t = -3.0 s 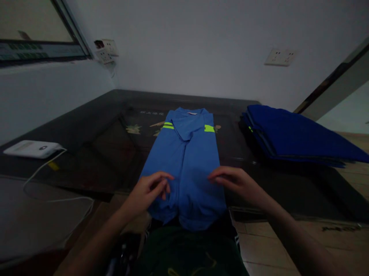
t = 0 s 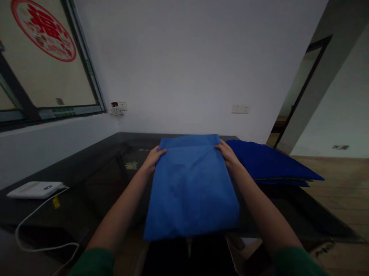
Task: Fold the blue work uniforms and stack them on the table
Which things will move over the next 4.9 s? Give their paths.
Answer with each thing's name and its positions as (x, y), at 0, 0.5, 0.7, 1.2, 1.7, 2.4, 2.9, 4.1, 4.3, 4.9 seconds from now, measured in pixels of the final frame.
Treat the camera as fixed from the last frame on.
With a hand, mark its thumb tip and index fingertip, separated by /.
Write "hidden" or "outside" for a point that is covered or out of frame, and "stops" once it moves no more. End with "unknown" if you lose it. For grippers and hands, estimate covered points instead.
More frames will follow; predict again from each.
light blue work shirt with reflective stripes: (192, 186) (189, 195) stops
left hand: (169, 150)/(168, 148) (169, 158)/(170, 160) (169, 159)/(169, 160) (168, 159)/(167, 155) (177, 172)/(176, 165) (185, 206)/(189, 192) (150, 200)/(151, 189) (149, 228)/(147, 225) (160, 221)/(165, 212) (170, 218)/(172, 202)
right hand: (214, 147)/(211, 141) (205, 160)/(205, 157) (205, 159)/(205, 154) (201, 160)/(201, 153) (196, 167)/(197, 162) (196, 201)/(196, 188) (228, 202)/(227, 192) (229, 213)/(227, 211) (215, 206)/(210, 196) (204, 216)/(209, 198)

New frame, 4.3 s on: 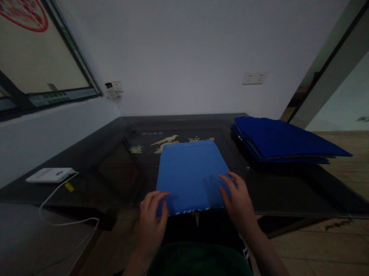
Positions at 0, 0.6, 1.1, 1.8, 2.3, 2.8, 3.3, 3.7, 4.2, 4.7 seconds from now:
light blue work shirt with reflective stripes: (191, 176) (191, 176) (193, 179) (195, 171) (262, 126) (282, 139) (280, 140) (282, 140) (280, 137) (280, 137)
left hand: (166, 201)/(171, 193) (177, 197)/(178, 182) (164, 159)/(165, 156) (172, 149)/(164, 137) (236, 101)/(226, 90) (254, 124)/(242, 119) (254, 132)/(251, 124) (269, 134)/(269, 124) (275, 149)/(294, 147) (258, 158)/(271, 151)
right hand: (222, 186)/(217, 177) (211, 195)/(216, 178) (229, 177)/(231, 167) (231, 174)/(224, 158) (297, 120)/(288, 107) unknown

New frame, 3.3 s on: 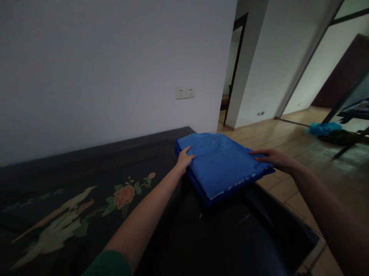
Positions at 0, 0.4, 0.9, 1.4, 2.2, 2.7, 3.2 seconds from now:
left hand: (195, 157)/(191, 146) (207, 162)/(205, 149) (217, 187)/(234, 178) (202, 208)/(214, 190) (105, 258)/(115, 251) (110, 257)/(114, 258) (110, 260)/(114, 260)
right hand: (253, 158)/(248, 154) (250, 160)/(247, 155) (247, 162)/(243, 158) (245, 158)/(243, 153) (116, 255)/(110, 252) (118, 256)/(109, 261) (118, 257)/(109, 264)

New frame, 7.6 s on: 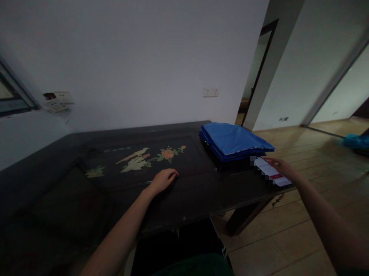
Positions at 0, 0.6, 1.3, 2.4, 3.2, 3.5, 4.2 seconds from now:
light blue work shirt with reflective stripes: (235, 139) (235, 139) (235, 139) (232, 136) (213, 140) (190, 147) (172, 163)
dark blue work shirt with Anji logo: (236, 154) (236, 154) (236, 154) (242, 151) (226, 154) (205, 164) (197, 179)
folded dark blue work shirt: (236, 159) (236, 159) (236, 159) (245, 154) (226, 161) (205, 171) (196, 187)
left hand: (175, 174)/(178, 176) (175, 174)/(178, 175) (170, 172)/(174, 172) (171, 173)/(175, 173) (169, 168)/(173, 169) (162, 161)/(167, 159) (164, 166)/(164, 159)

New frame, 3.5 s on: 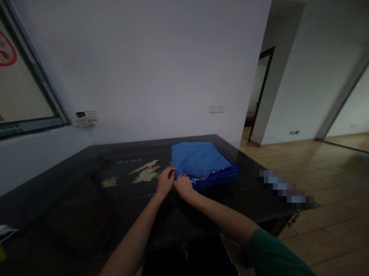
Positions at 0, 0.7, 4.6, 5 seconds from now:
light blue work shirt with reflective stripes: (199, 159) (183, 174) (84, 182) (80, 183)
dark blue work shirt with Anji logo: (213, 177) (205, 192) (181, 181) (180, 180)
folded dark blue work shirt: (213, 184) (205, 199) stops
left hand: (173, 173)/(177, 171) (173, 177)/(173, 171) (120, 179)/(122, 170) (102, 177)/(98, 177)
right hand: (174, 184)/(174, 182) (160, 230)/(152, 211) (182, 173)/(192, 172) (184, 173)/(193, 174)

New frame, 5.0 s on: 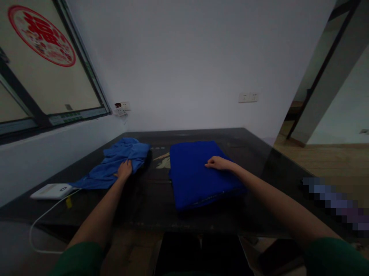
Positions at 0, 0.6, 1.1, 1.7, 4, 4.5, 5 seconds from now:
light blue work shirt with reflective stripes: (117, 163) (127, 160) stops
dark blue work shirt with Anji logo: (201, 172) (198, 123) (197, 120) (227, 153) (113, 101) (122, 149) (123, 151)
light blue work shirt with white lettering: hidden (207, 184) (207, 184) (207, 184) (207, 184) (207, 184) (204, 174)
left hand: (133, 160)/(131, 159) (149, 151)/(146, 144) (197, 146)/(177, 127) (208, 183)/(207, 177) (106, 103)/(106, 106) (130, 156)/(122, 146) (169, 164)/(174, 161)
right hand: (205, 166)/(214, 168) (204, 69)/(206, 80) outside/(180, 18) (196, 41)/(202, 58) (218, 153)/(216, 153) (219, 171)/(220, 174) (202, 174)/(209, 177)

